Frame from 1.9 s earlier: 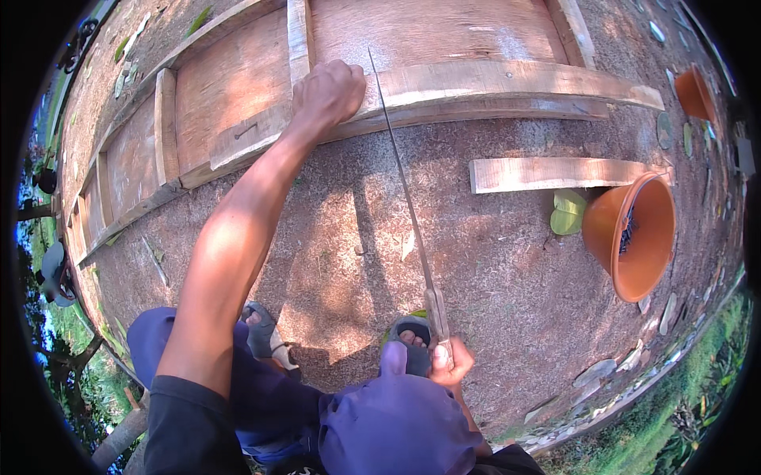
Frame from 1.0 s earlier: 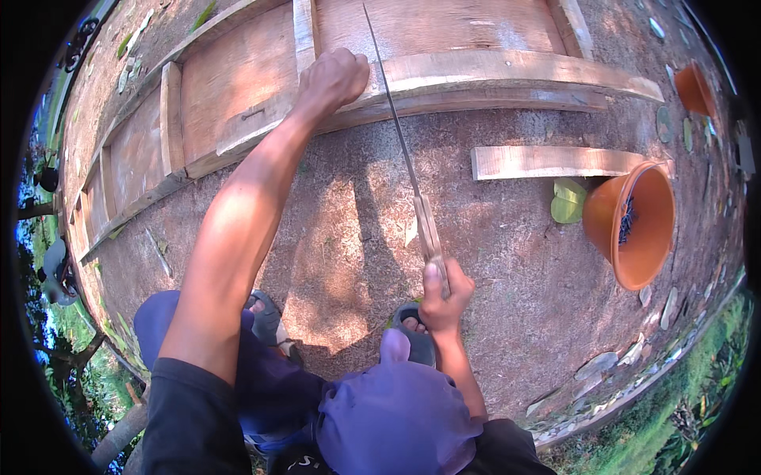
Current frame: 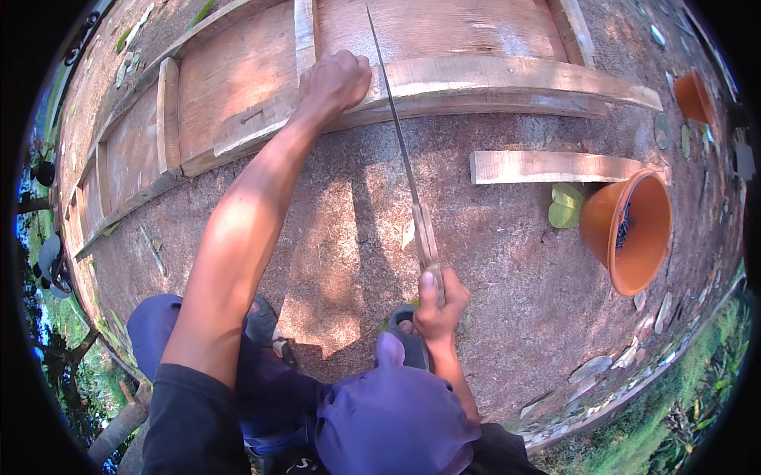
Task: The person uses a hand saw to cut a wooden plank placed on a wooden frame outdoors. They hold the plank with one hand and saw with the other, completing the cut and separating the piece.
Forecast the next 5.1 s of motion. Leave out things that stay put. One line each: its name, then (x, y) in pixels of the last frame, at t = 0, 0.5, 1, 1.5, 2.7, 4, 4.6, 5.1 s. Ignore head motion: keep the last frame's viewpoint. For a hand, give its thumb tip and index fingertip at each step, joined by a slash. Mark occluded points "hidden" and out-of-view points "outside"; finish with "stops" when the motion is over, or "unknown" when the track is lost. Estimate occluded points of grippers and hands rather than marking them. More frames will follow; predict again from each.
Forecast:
hand saw with wooden handle: (407, 164) (406, 164) (410, 183) (424, 184) (419, 166) (415, 184) (431, 220) (424, 226)
right hand: (425, 269)/(423, 274) (427, 267)/(425, 275) (425, 284)/(424, 285) (432, 286)/(430, 291) (435, 267)/(428, 277) (430, 279)/(428, 285) (440, 309)/(437, 315) (436, 324)/(435, 324)

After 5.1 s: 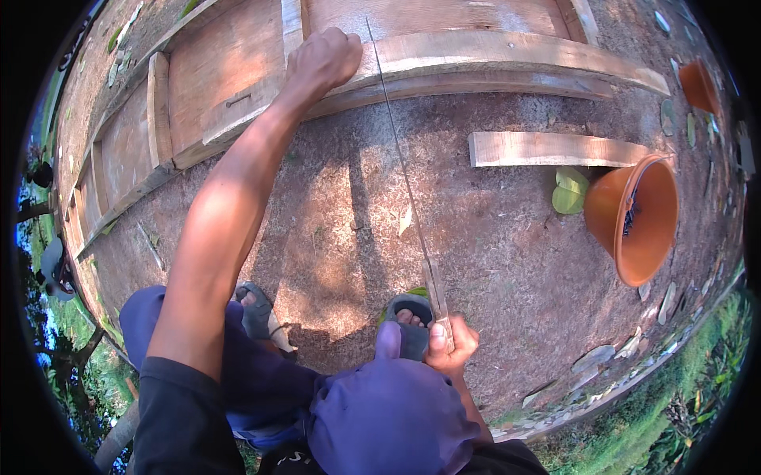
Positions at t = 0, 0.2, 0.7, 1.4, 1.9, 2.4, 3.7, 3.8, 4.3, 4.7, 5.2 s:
hand saw with wooden handle: (415, 208) (389, 78) (388, 77) (405, 174) (413, 181) (415, 184) (383, 88) (412, 185) (413, 184) (389, 102) (389, 108)
right hand: (431, 311)/(431, 310) (409, 172)/(408, 186) (408, 174)/(406, 187) (425, 278)/(423, 284) (430, 282)/(428, 286) (431, 287)/(429, 290) (408, 213)/(408, 223) (424, 286)/(424, 289) (426, 292)/(424, 289) (412, 215)/(410, 222) (412, 219)/(411, 228)

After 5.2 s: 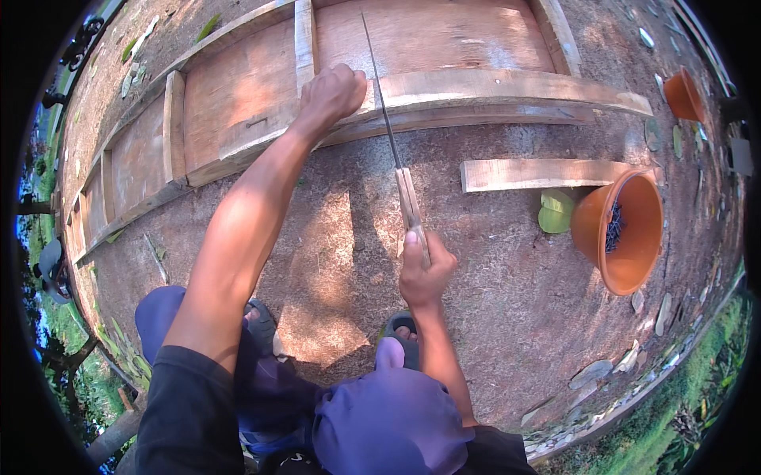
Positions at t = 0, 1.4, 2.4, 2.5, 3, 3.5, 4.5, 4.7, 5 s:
hand saw with wooden handle: (392, 141) (393, 113) (390, 114) (392, 150) (388, 145) (390, 148) (393, 127) (389, 124) (382, 137)
left hand: (353, 71)/(345, 90) (360, 68)/(352, 87) (357, 71)/(350, 90) (353, 71)/(346, 90) (353, 75)/(344, 93) (354, 64)/(344, 83) (360, 67)/(348, 81) (362, 66)/(350, 86) (355, 78)/(342, 107)
right hand: (411, 242)/(410, 251) (409, 209)/(407, 224) (408, 209)/(406, 222) (412, 252)/(410, 260) (406, 244)/(405, 251) (406, 245)/(405, 255) (399, 212)/(397, 224) (399, 216)/(403, 226) (387, 231)/(394, 242)

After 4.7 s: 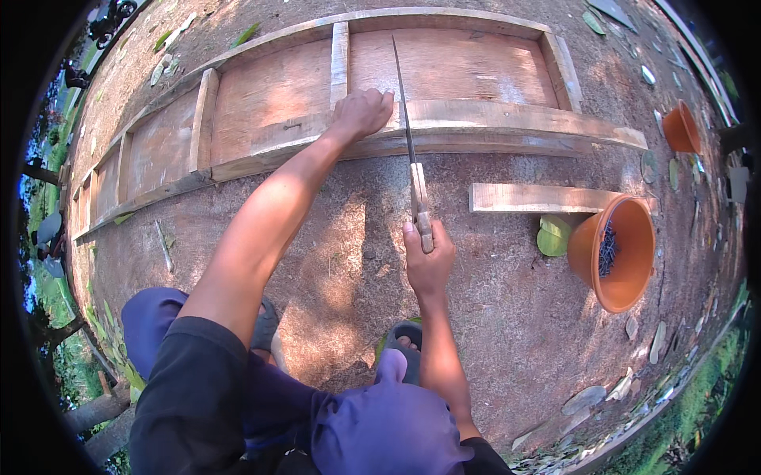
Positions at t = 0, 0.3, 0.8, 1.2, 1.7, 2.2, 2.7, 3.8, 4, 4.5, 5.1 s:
hand saw with wooden handle: (409, 144) (403, 154) (387, 141) (403, 232) (404, 236) (400, 232) (402, 241) (392, 141) (390, 180) (398, 210) (397, 209)
long wooden plank with nails: (447, 115) (444, 122) (431, 116) (437, 117) (435, 122) (434, 122) (433, 126) (438, 114) (429, 113) stops
left hand: (387, 92)/(374, 109) (381, 102)/(366, 126) (376, 126)/(355, 108) (379, 135)/(355, 111) (376, 140)/(354, 116) (372, 137)/(353, 114) (377, 141)/(354, 112) (378, 124)/(355, 111) (373, 120)/(351, 111) (375, 120)/(348, 116) (377, 111)/(350, 108)
right hand: (411, 225)/(413, 235) (400, 236)/(405, 248) (397, 216)/(394, 231) (409, 317)/(407, 322) (404, 320)/(403, 326) (404, 315)/(403, 318) (405, 316)/(405, 321) (393, 223)/(390, 241) (398, 277)/(397, 285) (401, 293)/(399, 304) (401, 293)/(400, 302)

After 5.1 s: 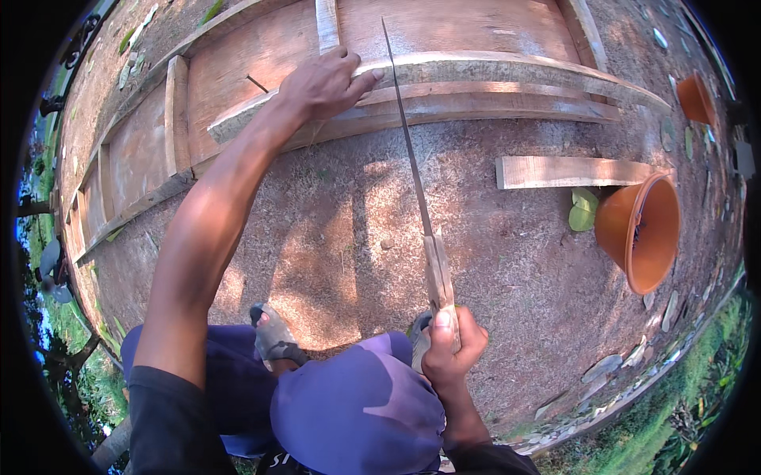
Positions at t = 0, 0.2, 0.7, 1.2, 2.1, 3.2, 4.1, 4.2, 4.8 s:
hand saw with wooden handle: (420, 195) (408, 101) (398, 94) (411, 167) (411, 140) (425, 211) (440, 265) stops
long wooden plank with nails: (447, 68) (459, 65) (451, 68) (448, 82) (454, 78) stops
right hand: (434, 298)/(432, 305) (420, 208)/(416, 230) (414, 184)/(411, 206) (425, 292)/(424, 301) (425, 254)/(423, 265) (437, 326)/(434, 330) (457, 394)/(452, 393) (455, 394)/(450, 393) (455, 396)/(456, 390)

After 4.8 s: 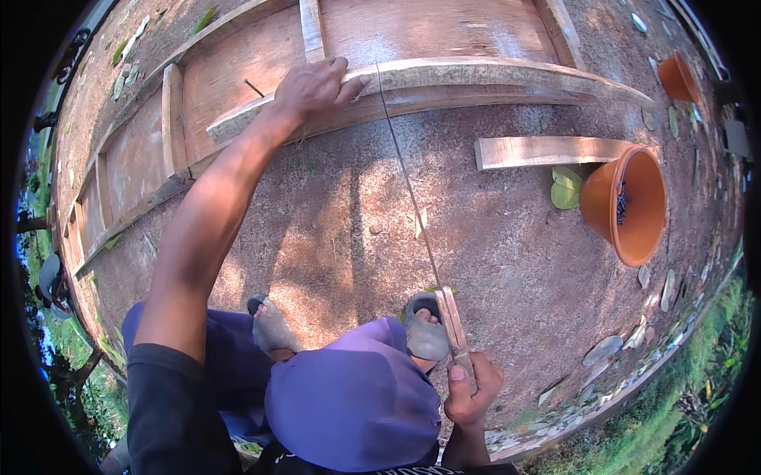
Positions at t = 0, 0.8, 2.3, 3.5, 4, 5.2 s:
hand saw with wooden handle: (426, 241) (503, 254) (423, 211) (397, 117) (399, 129) (405, 162)
long wooden plank with nails: (432, 72) (436, 74) (426, 59) (421, 59) (422, 63) (412, 65)
left hand: (365, 79)/(335, 81) (363, 101)/(359, 59) (377, 73)/(336, 62) (380, 76)/(340, 67) (381, 79)/(343, 74) (343, 63)/(336, 69)
right hand: (447, 367)/(448, 363) (586, 405)/(562, 374) (446, 312)/(446, 311) (419, 207)/(416, 217) (419, 214)/(416, 227) (423, 227)/(421, 240)

